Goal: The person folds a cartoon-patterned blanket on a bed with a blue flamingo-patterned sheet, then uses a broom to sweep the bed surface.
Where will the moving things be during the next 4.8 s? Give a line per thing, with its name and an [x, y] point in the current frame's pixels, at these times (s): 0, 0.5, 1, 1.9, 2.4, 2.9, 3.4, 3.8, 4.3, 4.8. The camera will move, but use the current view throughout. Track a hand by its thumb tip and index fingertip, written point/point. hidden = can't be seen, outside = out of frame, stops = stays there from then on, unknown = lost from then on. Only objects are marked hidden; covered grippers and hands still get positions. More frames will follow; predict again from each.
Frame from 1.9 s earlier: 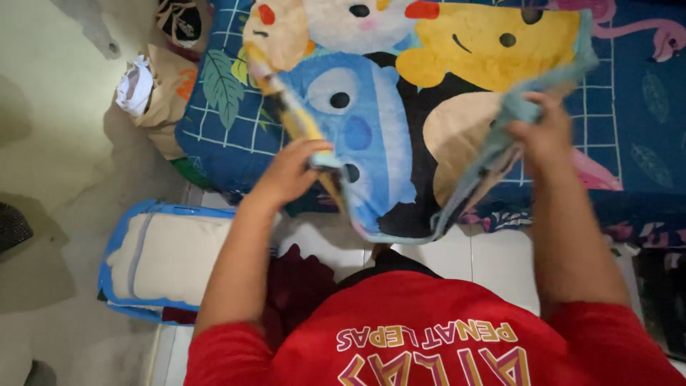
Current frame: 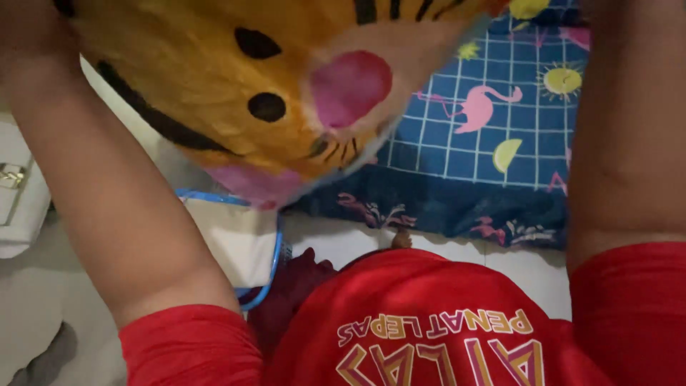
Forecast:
cartoon-patterned blanket: hidden [261, 41] outside [340, 54] [340, 35] [355, 46] [354, 59] [358, 66] [357, 43] outside

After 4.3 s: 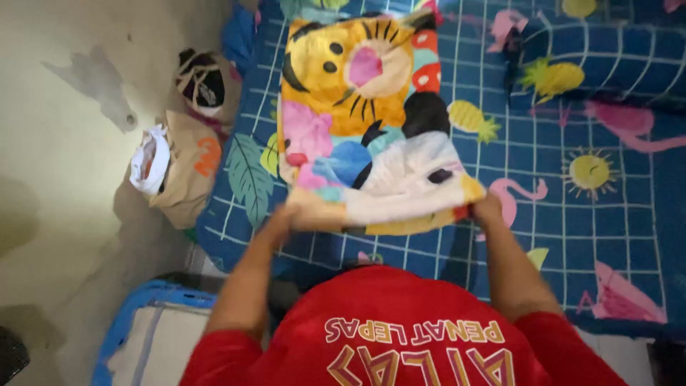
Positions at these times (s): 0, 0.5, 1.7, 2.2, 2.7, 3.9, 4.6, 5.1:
cartoon-patterned blanket: [370, 123] [398, 23] outside [316, 74] [318, 116] [327, 115] [329, 101] [360, 121]
left hand: [297, 199]/[293, 198] [169, 25]/[169, 4] outside [192, 130]/[182, 142] [231, 187]/[225, 179] [264, 167]/[249, 155] [246, 201]/[244, 201] [254, 208]/[246, 197]
right hand: [469, 195]/[476, 189] [635, 35]/[643, 22] outside [425, 182]/[433, 172] [405, 205]/[417, 199] [392, 179]/[407, 178] [327, 191]/[329, 169] [481, 177]/[487, 159]

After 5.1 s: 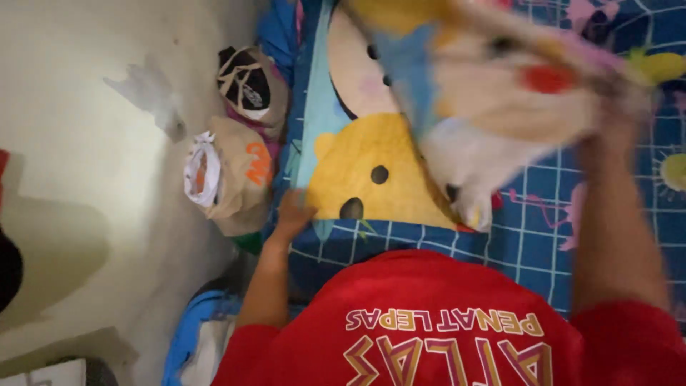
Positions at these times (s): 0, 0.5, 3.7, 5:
cartoon-patterned blanket: [429, 113] [490, 130] [466, 94] [394, 91]
left hand: [319, 207]/[308, 196] [308, 210]/[305, 205] [306, 171]/[308, 168] [302, 182]/[297, 182]
right hand: [559, 169]/[566, 150] [683, 252]/[676, 252] [665, 57]/[675, 57] [463, 223]/[457, 195]

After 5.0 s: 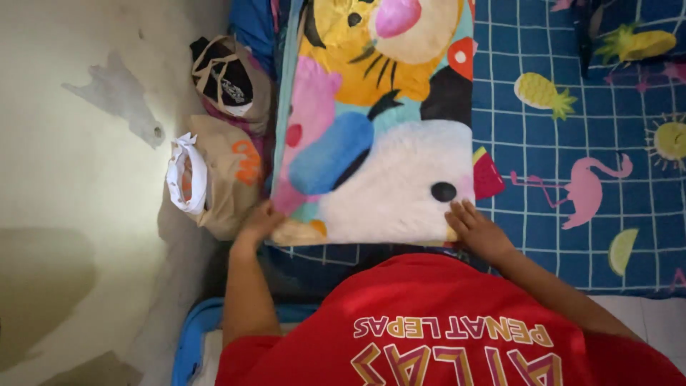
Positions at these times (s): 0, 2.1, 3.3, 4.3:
cartoon-patterned blanket: [377, 113] [381, 80] [373, 121] [386, 122]
left hand: [288, 216]/[282, 214] [311, 186]/[312, 181] [300, 193]/[297, 198] [287, 198]/[274, 178]
right hand: [456, 244]/[448, 215] outside [464, 220]/[485, 193] [468, 234]/[475, 210]

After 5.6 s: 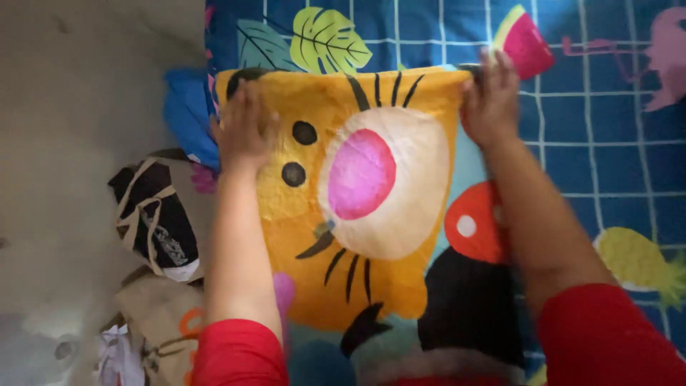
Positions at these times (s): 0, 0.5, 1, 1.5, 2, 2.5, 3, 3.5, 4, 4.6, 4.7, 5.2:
cartoon-patterned blanket: [375, 252] [376, 232] [371, 228] [363, 254] [360, 286] [361, 321] [359, 360] [373, 367] [374, 371] [367, 352] [371, 353] [365, 348]
left hand: [276, 112]/[256, 84] [262, 86]/[253, 78] [297, 124]/[281, 78] [308, 295]/[305, 253] outside outside outside outside outside outside outside outside
right hand: [464, 85]/[471, 60] [461, 56]/[476, 48] [436, 97]/[442, 58] [451, 210]/[457, 171] outside/[340, 353] outside/[557, 372] outside outside outside outside outside outside

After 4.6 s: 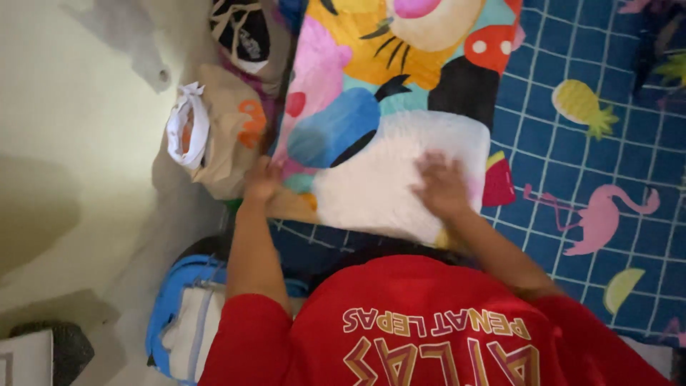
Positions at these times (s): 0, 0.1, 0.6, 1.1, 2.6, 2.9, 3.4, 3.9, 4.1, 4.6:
cartoon-patterned blanket: [391, 102] [394, 103] [390, 101] [391, 100] [398, 100] [404, 103] [388, 105] [391, 99] [392, 96] [396, 79]
left hand: [283, 162]/[274, 166] [283, 164]/[272, 167] [344, 208]/[339, 177] [345, 210]/[342, 179] [275, 168]/[271, 172] [271, 205]/[268, 211] [311, 191]/[296, 166] [326, 204]/[318, 172] [328, 206]/[318, 175] [349, 158]/[348, 145]
right hand: [411, 187]/[411, 167] [446, 182]/[466, 158] [384, 203]/[383, 176] [413, 173]/[420, 146] [429, 190]/[440, 161] [373, 149]/[374, 116] [345, 203]/[336, 195] [399, 170]/[400, 149] [358, 199]/[344, 175] [429, 92]/[437, 64]

